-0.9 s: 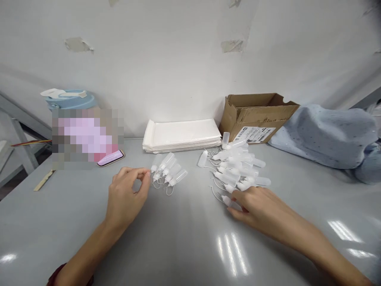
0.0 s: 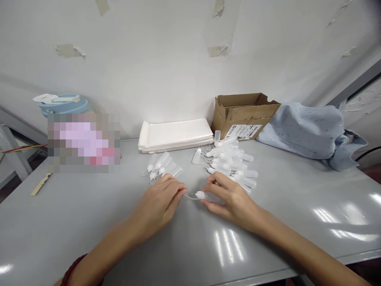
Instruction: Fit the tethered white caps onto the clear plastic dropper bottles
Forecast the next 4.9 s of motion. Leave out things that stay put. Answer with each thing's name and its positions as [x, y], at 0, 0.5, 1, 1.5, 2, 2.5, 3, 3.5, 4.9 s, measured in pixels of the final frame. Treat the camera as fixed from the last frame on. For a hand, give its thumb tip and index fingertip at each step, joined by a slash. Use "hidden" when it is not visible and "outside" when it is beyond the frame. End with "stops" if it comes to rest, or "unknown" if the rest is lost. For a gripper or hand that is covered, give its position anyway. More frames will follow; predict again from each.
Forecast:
left hand: [184, 190]/[187, 196] [184, 193]/[186, 201] [181, 193]/[188, 196] [183, 193]/[190, 197] [184, 193]/[190, 198] [183, 194]/[189, 199] [183, 198]/[191, 202] [184, 196]/[190, 196] [188, 196]/[190, 206]
right hand: [205, 199]/[203, 195] [206, 196]/[202, 189] [204, 202]/[199, 193] [203, 202]/[198, 195] [205, 202]/[199, 194] [205, 204]/[200, 199] [202, 205]/[198, 202] [203, 200]/[198, 195] [200, 202]/[200, 199]

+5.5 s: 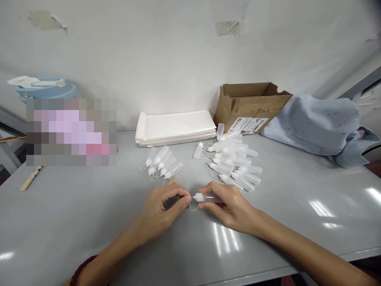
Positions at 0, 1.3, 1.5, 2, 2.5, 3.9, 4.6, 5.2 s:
clear dropper bottle with tethered white cap: [207, 198] [166, 167] [166, 170] stops
clear dropper bottle with tethered white cap: [198, 151] [198, 151] [198, 151] [203, 156] [210, 163] [209, 196] [208, 201] [207, 202]
left hand: [189, 196]/[192, 208] [171, 185]/[174, 193] [178, 193]/[178, 204] [173, 186]/[176, 177] [178, 190]/[183, 185] [184, 195]/[189, 199] [186, 196]/[192, 201] [185, 199]/[192, 204]
right hand: [201, 205]/[201, 199] [207, 186]/[202, 185] [204, 187]/[199, 187] [190, 150]/[194, 145] [207, 159]/[202, 155] [204, 197]/[196, 196] [205, 204]/[194, 204] [203, 205]/[193, 207]

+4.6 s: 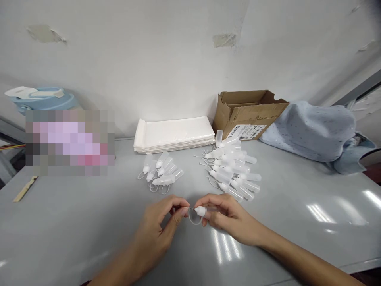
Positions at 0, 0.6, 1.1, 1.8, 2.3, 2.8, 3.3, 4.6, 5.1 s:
clear dropper bottle with tethered white cap: [207, 213] [206, 213] [205, 206] [198, 206] [197, 209] [201, 204] stops
left hand: [185, 207]/[190, 212] [184, 210]/[190, 215] [181, 204]/[184, 210] [190, 212]/[186, 227] [188, 215]/[183, 227] [189, 207]/[189, 215] [182, 200]/[183, 209] [184, 204]/[183, 216] [184, 202]/[184, 216]
right hand: [203, 215]/[192, 216] [201, 217]/[191, 218] [199, 211]/[194, 210] [198, 210]/[193, 213] [197, 211]/[192, 212] [200, 211]/[196, 204] stops

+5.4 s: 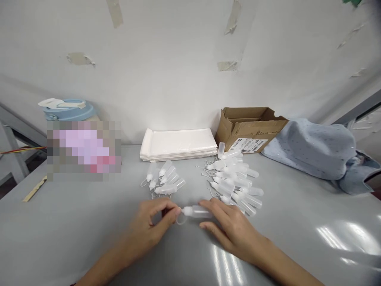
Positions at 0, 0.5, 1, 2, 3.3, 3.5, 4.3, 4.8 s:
clear dropper bottle with tethered white cap: [197, 211] [160, 168] stops
clear dropper bottle with tethered white cap: [232, 203] [232, 203] [233, 204] [219, 220] [211, 228] stops
left hand: [179, 209]/[175, 225] [153, 179]/[153, 176] [166, 195]/[170, 192] [189, 223]/[194, 226] [194, 219]/[192, 237] [194, 218]/[192, 236] [194, 222]/[191, 243] [193, 219]/[193, 232]
right hand: [204, 224]/[199, 208] [222, 196]/[221, 198] [224, 213]/[227, 202] [211, 221]/[208, 219] [205, 227]/[201, 238] [204, 228]/[199, 238] [203, 232]/[203, 242] [204, 227]/[202, 236]

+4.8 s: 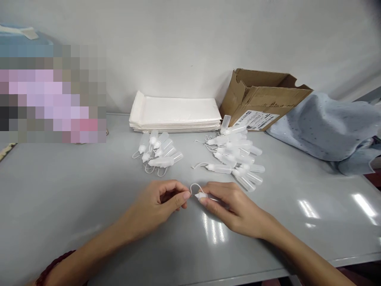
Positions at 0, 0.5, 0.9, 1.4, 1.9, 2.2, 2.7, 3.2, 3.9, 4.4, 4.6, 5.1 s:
clear dropper bottle with tethered white cap: [209, 199] [206, 202] [209, 198] [208, 202] [204, 201] [202, 185] [201, 183] [199, 188] [201, 186] [200, 185] [200, 184] [165, 165]
left hand: [191, 192]/[189, 203] [191, 197]/[186, 211] [189, 191]/[185, 200] [190, 200]/[184, 213] [188, 198]/[185, 208] [181, 180]/[179, 192] [181, 177]/[178, 190] [184, 185]/[177, 204] [181, 185]/[179, 200] [179, 186]/[182, 190] [179, 185]/[181, 191] [154, 160]/[131, 180]
right hand: [202, 199]/[199, 207] [197, 202]/[194, 211] [199, 197]/[200, 208] [197, 205]/[206, 216] [195, 203]/[195, 212] [201, 191]/[193, 181] [205, 185]/[197, 188] [206, 192]/[194, 188] [205, 185]/[197, 192] [205, 184]/[196, 195] [204, 186]/[196, 189] [224, 166]/[218, 163]

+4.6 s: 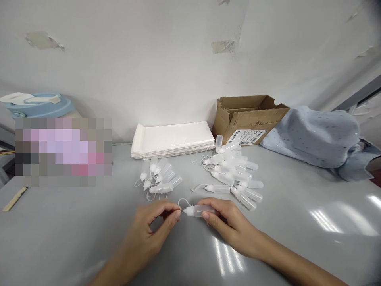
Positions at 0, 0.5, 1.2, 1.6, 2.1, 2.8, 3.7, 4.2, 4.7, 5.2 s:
clear dropper bottle with tethered white cap: [199, 211] [165, 193] [172, 195] stops
clear dropper bottle with tethered white cap: [218, 189] [218, 189] [209, 202] [208, 207] [207, 209] [207, 213] [207, 215] [205, 219] [206, 217] [205, 220]
left hand: [179, 212]/[182, 218] [154, 189]/[134, 212] [180, 212]/[184, 205] [181, 216]/[185, 222] [178, 219]/[182, 217] [182, 211]/[188, 218] [185, 218]/[189, 227] [186, 220]/[189, 234] [185, 220]/[189, 224] [187, 224]/[184, 238]
right hand: [203, 212]/[196, 215] [221, 187]/[216, 184] [211, 205]/[203, 198] [208, 213]/[200, 204] [209, 215]/[200, 206] [208, 220]/[198, 209] [210, 221]/[198, 212] [207, 223]/[195, 216] [209, 220]/[198, 213] [207, 224]/[196, 219]

